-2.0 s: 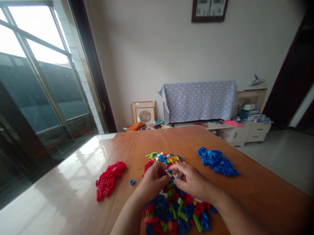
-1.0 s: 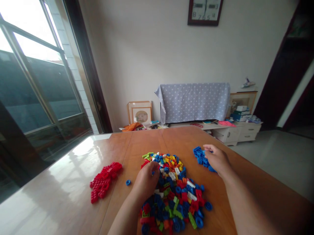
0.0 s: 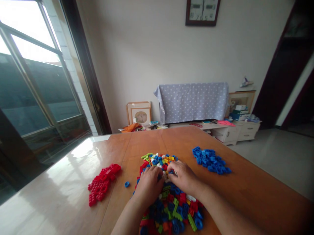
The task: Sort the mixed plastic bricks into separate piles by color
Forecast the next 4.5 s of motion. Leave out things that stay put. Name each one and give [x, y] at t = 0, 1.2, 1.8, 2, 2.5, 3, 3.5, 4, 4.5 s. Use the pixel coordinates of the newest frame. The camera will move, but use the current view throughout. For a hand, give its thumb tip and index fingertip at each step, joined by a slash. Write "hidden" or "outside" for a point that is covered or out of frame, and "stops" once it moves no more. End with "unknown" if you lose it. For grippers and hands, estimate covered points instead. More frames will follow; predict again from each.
pile of mixed-color bricks: [171, 199] [158, 194] [163, 199] [167, 201] [166, 192] [162, 204] [156, 209] stops
small red brick: hidden hidden hidden hidden hidden hidden [160, 173] [121, 164] [109, 171]
left hand: [163, 179]/[163, 178] [134, 164]/[136, 162] [146, 168]/[148, 168] [149, 167]/[150, 169] [145, 164]/[145, 165] [150, 168]/[151, 169] [162, 172]/[162, 173] [119, 163]/[123, 164] [110, 173]/[111, 168]
right hand: [172, 175]/[169, 174] [157, 229]/[147, 199] [160, 194]/[154, 186] [168, 178]/[164, 171] outside [166, 177]/[164, 172] [164, 175]/[161, 173] [170, 171]/[167, 166] [169, 172]/[167, 170]

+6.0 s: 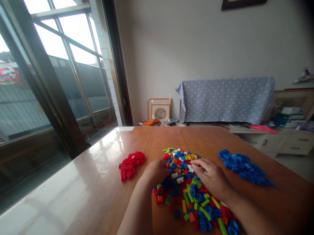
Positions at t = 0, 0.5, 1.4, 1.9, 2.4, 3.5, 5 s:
small blue brick: hidden hidden hidden hidden hidden [191, 169] [240, 156]
left hand: [168, 173]/[166, 174] [143, 153]/[143, 153] [185, 177]/[180, 161] [174, 166]/[175, 165] [180, 166]/[183, 165] [186, 173]/[191, 169] [183, 160]/[184, 160]
right hand: [195, 166]/[191, 166] [195, 166]/[192, 165] [194, 168]/[194, 160] [194, 175]/[186, 167] [201, 163]/[197, 158] [197, 170]/[193, 162] [243, 151]/[242, 152]

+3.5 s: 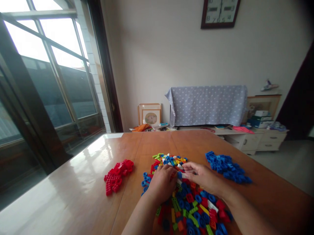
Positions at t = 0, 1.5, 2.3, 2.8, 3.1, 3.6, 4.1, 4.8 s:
small blue brick: [180, 175] [223, 157] hidden hidden hidden hidden hidden hidden
chunky blue brick: hidden [219, 189] [215, 190] [215, 153] hidden hidden hidden hidden
left hand: [175, 179]/[180, 175] [172, 166]/[173, 166] [169, 165]/[171, 166] [170, 165]/[171, 166] [169, 165]/[171, 166] [151, 158]/[151, 158] [152, 159]/[153, 164] [176, 173]/[174, 168]
right hand: [185, 175]/[181, 167] [226, 153]/[225, 153] [210, 188]/[208, 181] [214, 150]/[217, 153] [226, 153]/[226, 152] [199, 156]/[199, 157] [180, 179]/[177, 166] [182, 178]/[177, 173]

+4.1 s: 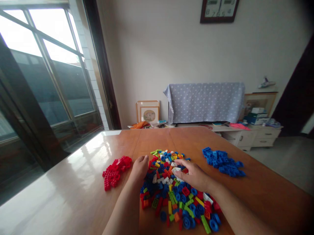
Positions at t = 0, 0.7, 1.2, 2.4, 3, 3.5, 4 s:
pile of mixed-color bricks: [178, 192] [178, 192] [182, 192] [175, 188] stops
small blue brick: hidden hidden hidden hidden [198, 166] [204, 159] hidden
left hand: [150, 156]/[151, 160] [173, 168]/[172, 164] [197, 191]/[190, 166] [187, 173]/[186, 173] [163, 163]/[165, 162] stops
right hand: [176, 174]/[174, 162] [179, 173]/[174, 169] [188, 156]/[182, 154] [193, 150]/[189, 154] [200, 171]/[200, 172] [205, 163]/[205, 163] unknown

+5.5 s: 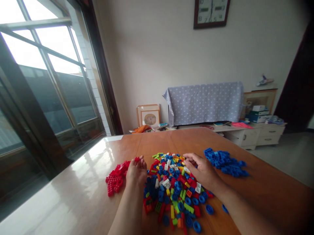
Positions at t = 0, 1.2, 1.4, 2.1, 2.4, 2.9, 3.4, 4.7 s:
left hand: [138, 159]/[139, 159] [162, 156]/[164, 157] [168, 157]/[169, 160] [145, 156]/[146, 157] [130, 165]/[132, 159] [128, 166]/[130, 160] [128, 165]/[129, 160] [170, 159]/[174, 164]
right hand: [186, 162]/[183, 157] [189, 173]/[199, 179] [188, 167]/[193, 173] [184, 165]/[181, 163] [186, 163]/[183, 163] [187, 162]/[184, 162] [187, 162]/[185, 163] [189, 173]/[191, 177]

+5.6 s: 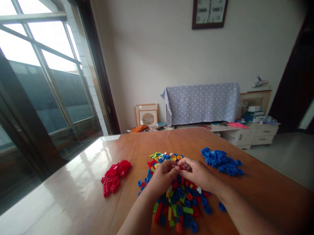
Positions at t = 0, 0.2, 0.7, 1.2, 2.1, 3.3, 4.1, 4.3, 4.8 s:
small red brick: [178, 168] [172, 166] [123, 165] hidden hidden hidden hidden hidden hidden
small red brick: hidden hidden hidden hidden hidden hidden hidden [168, 172] [127, 163]
left hand: [180, 168]/[180, 167] [172, 162]/[170, 163] [122, 166]/[124, 161] [145, 155]/[147, 156] [174, 164]/[173, 166] [176, 183]/[178, 181] [178, 186]/[181, 183] [171, 174]/[173, 172] [128, 163]/[129, 163]
right hand: [180, 172]/[178, 168] [179, 172]/[176, 162] [184, 162]/[182, 160] [177, 179]/[180, 179] [178, 169]/[173, 162] [182, 165]/[179, 165] stops

